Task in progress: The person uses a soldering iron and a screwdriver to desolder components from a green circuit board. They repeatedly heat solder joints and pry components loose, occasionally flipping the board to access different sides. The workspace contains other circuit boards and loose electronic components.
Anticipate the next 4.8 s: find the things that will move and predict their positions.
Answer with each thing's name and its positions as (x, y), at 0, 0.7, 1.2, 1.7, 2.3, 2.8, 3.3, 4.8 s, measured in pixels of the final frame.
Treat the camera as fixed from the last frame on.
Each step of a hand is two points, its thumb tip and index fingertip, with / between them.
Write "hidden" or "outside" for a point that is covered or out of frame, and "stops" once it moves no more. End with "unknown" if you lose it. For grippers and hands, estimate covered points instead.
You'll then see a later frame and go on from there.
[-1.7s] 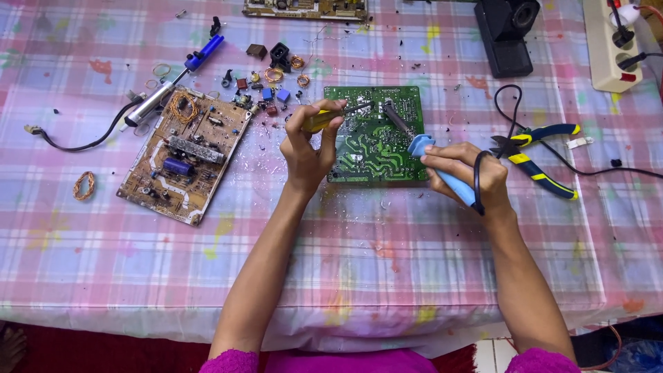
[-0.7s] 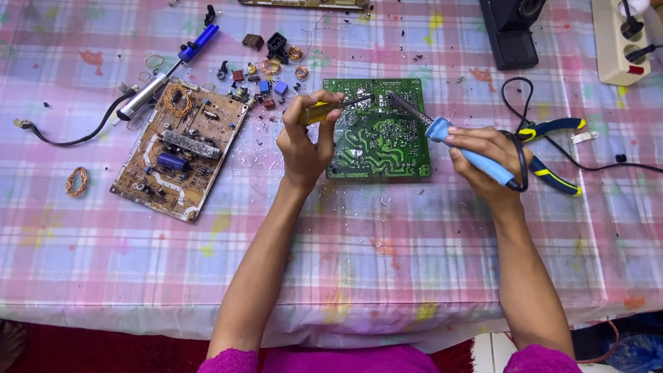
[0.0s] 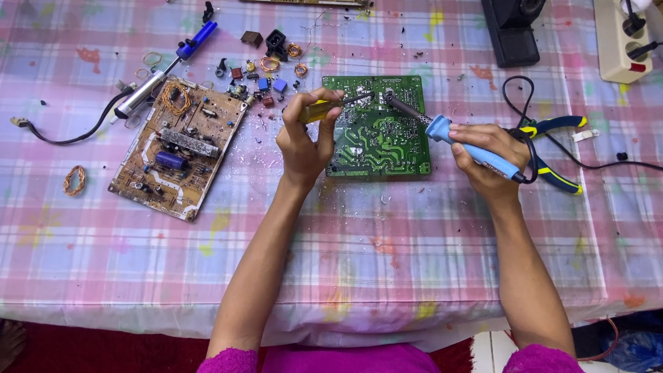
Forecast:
yellow-handled screwdriver: (329, 107) (330, 107) (330, 106) (331, 108) (341, 115) (353, 132) stops
left hand: (335, 106)/(316, 97) (336, 107)/(318, 97) (336, 107)/(318, 97) (339, 109)/(321, 98) (353, 115)/(331, 107) (376, 130)/(358, 125) stops
right hand: (451, 140)/(450, 136) (446, 140)/(446, 138) (445, 142)/(444, 138) (450, 138)/(450, 135) (460, 133)/(457, 130) (454, 137)/(454, 133) (450, 136)/(451, 133) (466, 128)/(461, 125)

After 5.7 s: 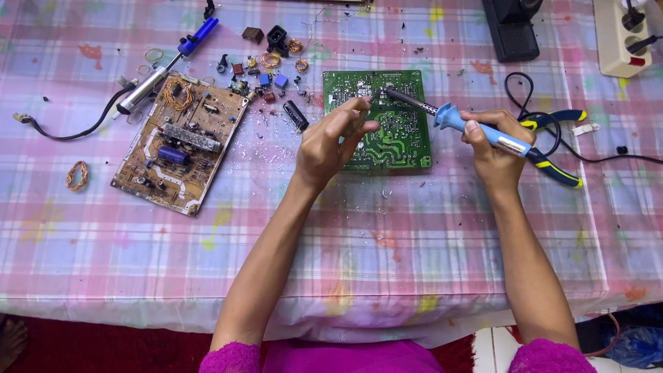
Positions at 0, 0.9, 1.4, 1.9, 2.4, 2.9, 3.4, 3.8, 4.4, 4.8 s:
blue soldering iron: (458, 121) (463, 113) (460, 117) (462, 118) (470, 118) (481, 99) (470, 88) (435, 23) (419, 21) (491, 50)
yellow-handled screwdriver: (350, 124) (354, 125) (356, 125) (353, 121) (350, 120) (339, 101) (337, 103) (339, 102) (337, 102) (344, 108)
left hand: (376, 122)/(360, 114) (377, 123)/(361, 115) (379, 124)/(363, 117) (376, 119)/(361, 112) (373, 118)/(356, 109) (351, 107)/(330, 96) (354, 104)/(332, 92) (348, 107)/(330, 94) (350, 106)/(327, 89) (357, 111)/(339, 99)
right hand: (470, 117)/(465, 117) (482, 106)/(475, 106) (473, 113)/(470, 109) (477, 115)/(471, 113) (489, 112)/(480, 112) (502, 87)/(489, 93) (487, 71)/(478, 80) (433, 14)/(434, 16) (413, 12)/(418, 8) (499, 25)/(499, 30)

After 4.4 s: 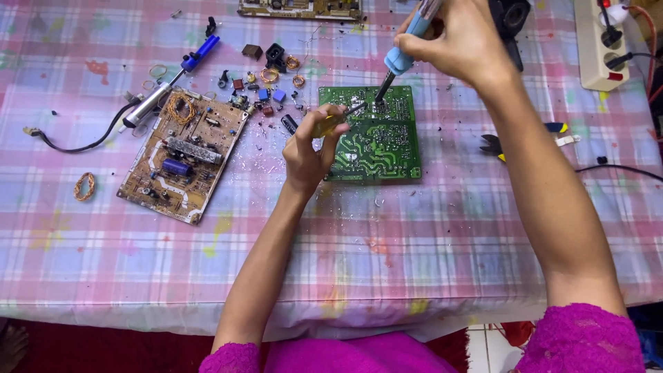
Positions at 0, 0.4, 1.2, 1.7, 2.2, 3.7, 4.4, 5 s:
blue soldering iron: (406, 50) (471, 75) (455, 124) (455, 125) (455, 125) (434, 152) (451, 137) (452, 132)
yellow-handled screwdriver: (331, 122) (338, 128) (344, 129) (346, 135) (349, 138) (354, 138) (350, 133) (350, 134)
left hand: (344, 125)/(322, 112) (350, 129)/(333, 120) (357, 128)/(338, 119) (366, 135)/(346, 125) (369, 139)/(350, 130) (372, 139)/(354, 131) (361, 133)/(341, 126) (364, 135)/(344, 128)
right hand: (400, 42)/(405, 38) (477, 54)/(478, 58) (475, 115)/(471, 119) (475, 118)/(471, 120) (475, 119)/(471, 121) (435, 164)/(432, 161) (464, 140)/(460, 134) (468, 129)/(465, 126)

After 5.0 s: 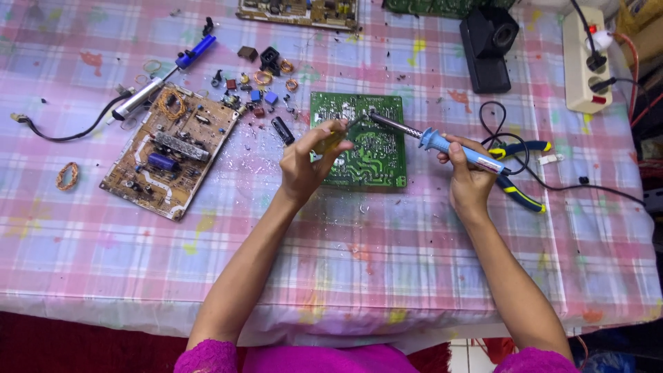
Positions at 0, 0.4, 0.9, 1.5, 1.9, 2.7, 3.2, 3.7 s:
blue soldering iron: (437, 143) (453, 110) (445, 121) stops
left hand: (348, 140)/(328, 131) (343, 136)/(323, 127) (347, 140)/(328, 131) (346, 141)/(327, 133) (347, 138)/(327, 130) (346, 138)/(326, 129) (344, 135)/(323, 124) (335, 137)/(315, 124)
right hand: (452, 141)/(449, 138) (476, 103)/(462, 107) (469, 112)/(457, 116) (471, 111)/(459, 117) (466, 107)/(458, 115) (473, 109)/(463, 116) (474, 110)/(465, 116) (472, 111)/(465, 122)

